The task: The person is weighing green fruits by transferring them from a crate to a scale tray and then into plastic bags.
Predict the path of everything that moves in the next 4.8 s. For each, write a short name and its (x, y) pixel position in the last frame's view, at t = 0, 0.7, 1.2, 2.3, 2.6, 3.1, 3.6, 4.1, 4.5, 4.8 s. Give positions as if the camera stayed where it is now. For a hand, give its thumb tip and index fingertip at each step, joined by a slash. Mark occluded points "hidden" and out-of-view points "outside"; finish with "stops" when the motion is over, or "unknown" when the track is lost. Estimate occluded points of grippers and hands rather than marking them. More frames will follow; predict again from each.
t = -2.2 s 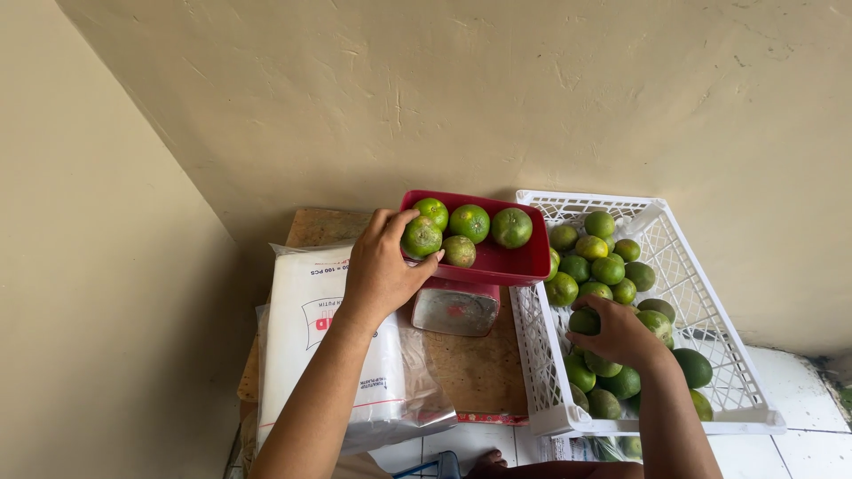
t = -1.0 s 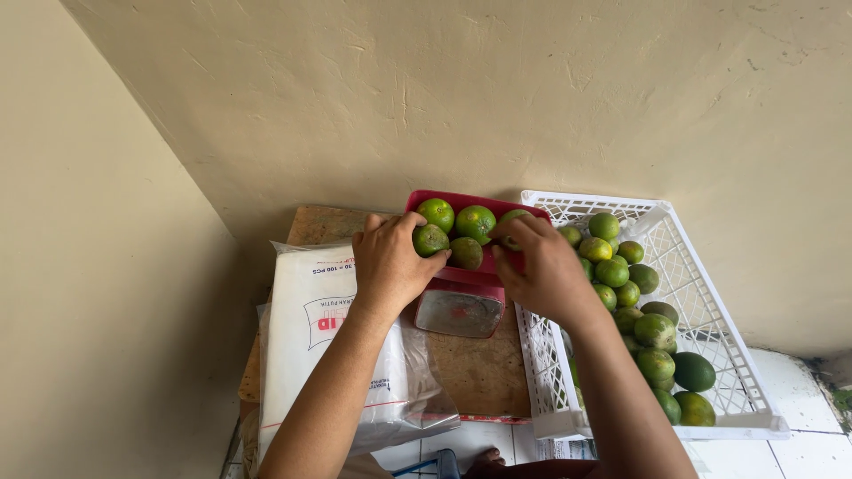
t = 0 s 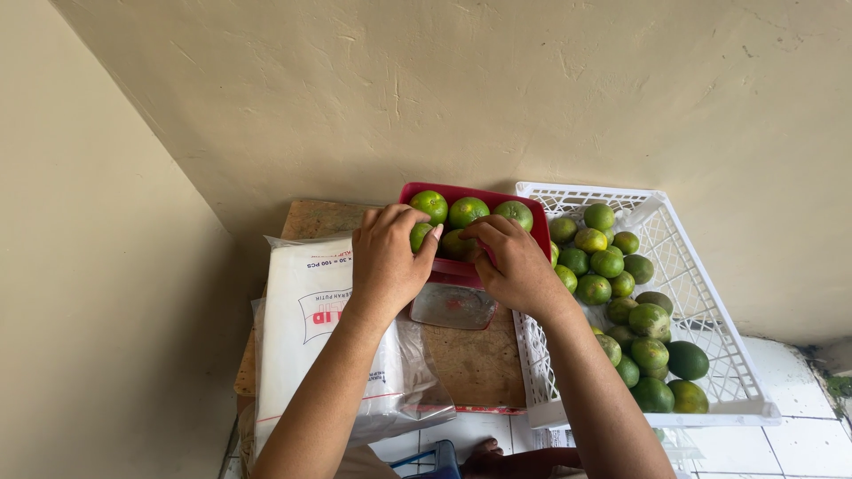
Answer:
small dark green citrus fruit: hidden (628, 269) (597, 295) hidden hidden hidden hidden hidden hidden hidden
large green citrus fruit: hidden hidden hidden hidden hidden hidden (613, 286) (642, 280) (653, 270) (646, 268)
left hand: (435, 233)/(428, 222) (599, 296)/(626, 286) (569, 301)/(575, 282) (560, 306)/(569, 287) (561, 317)/(564, 291) (564, 308)/(562, 287) (561, 305)/(560, 292) (587, 314)/(571, 291) (606, 258)/(605, 245) (582, 243)/(602, 233)
right hand: (482, 254)/(462, 238) (622, 263)/(611, 249) (607, 304)/(596, 285) (582, 319)/(592, 294) (575, 319)/(587, 298) (578, 323)/(594, 288) (592, 296)/(607, 273) (635, 276)/(638, 262) (642, 273)/(658, 258) (641, 278)/(658, 263)

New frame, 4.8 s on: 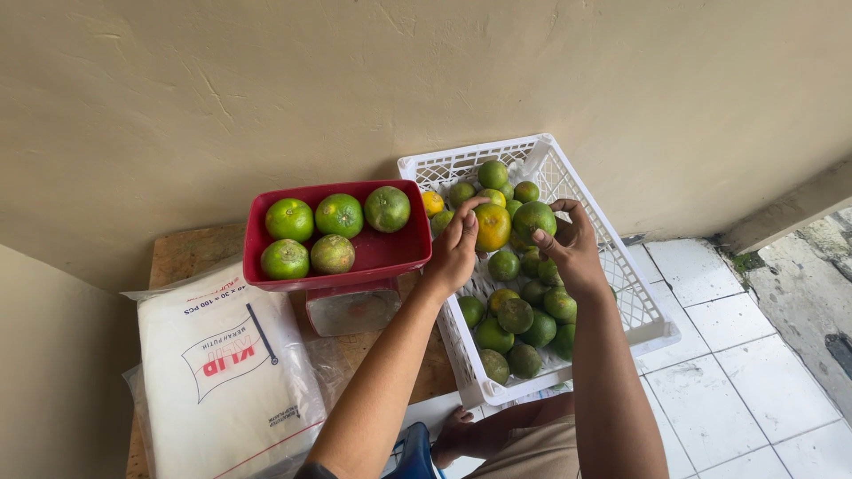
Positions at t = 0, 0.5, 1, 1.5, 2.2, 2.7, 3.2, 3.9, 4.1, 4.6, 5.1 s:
yellow-green citrus fruit: (489, 226) (480, 218) (484, 215) (481, 214) (479, 218) (487, 225) (491, 223) (500, 236) (501, 242) (505, 228) (505, 235)
large green citrus fruit: (534, 222) (521, 234) (530, 231) (529, 227) (533, 232) (535, 231) (532, 242) (521, 278) stops
left hand: (467, 211)/(487, 195) (499, 233)/(474, 184) (496, 233)/(476, 181) (489, 234)/(474, 183) (492, 239)/(467, 195) (505, 243)/(473, 203) (484, 226)/(494, 194) (488, 226)/(498, 208) (484, 223)/(493, 213) (500, 240)/(501, 205) (481, 227)/(503, 212)
right hand: (535, 231)/(550, 210) (508, 256)/(518, 211) (518, 241)/(540, 211) (513, 248)/(527, 205) (531, 226)/(528, 212) (561, 207)/(531, 210) (544, 218)/(531, 221) (521, 228)/(513, 204) (502, 252)/(506, 218) (520, 229)/(513, 207) (495, 261)/(514, 211)

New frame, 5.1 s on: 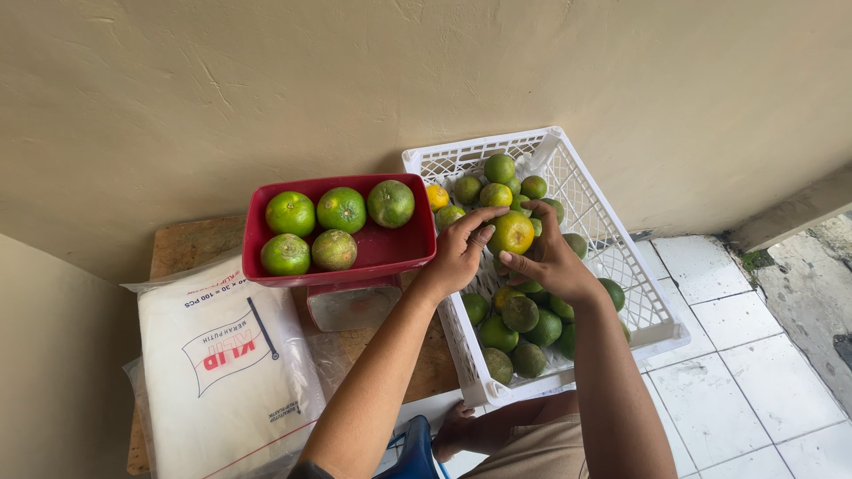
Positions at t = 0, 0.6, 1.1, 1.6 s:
left hand: (487, 224)/(509, 209) (498, 228)/(506, 203) (503, 232)/(510, 208) (502, 280)/(487, 222)
right hand: (500, 259)/(521, 208) (507, 241)/(517, 209) (519, 231)/(523, 213) (508, 237)/(514, 204)

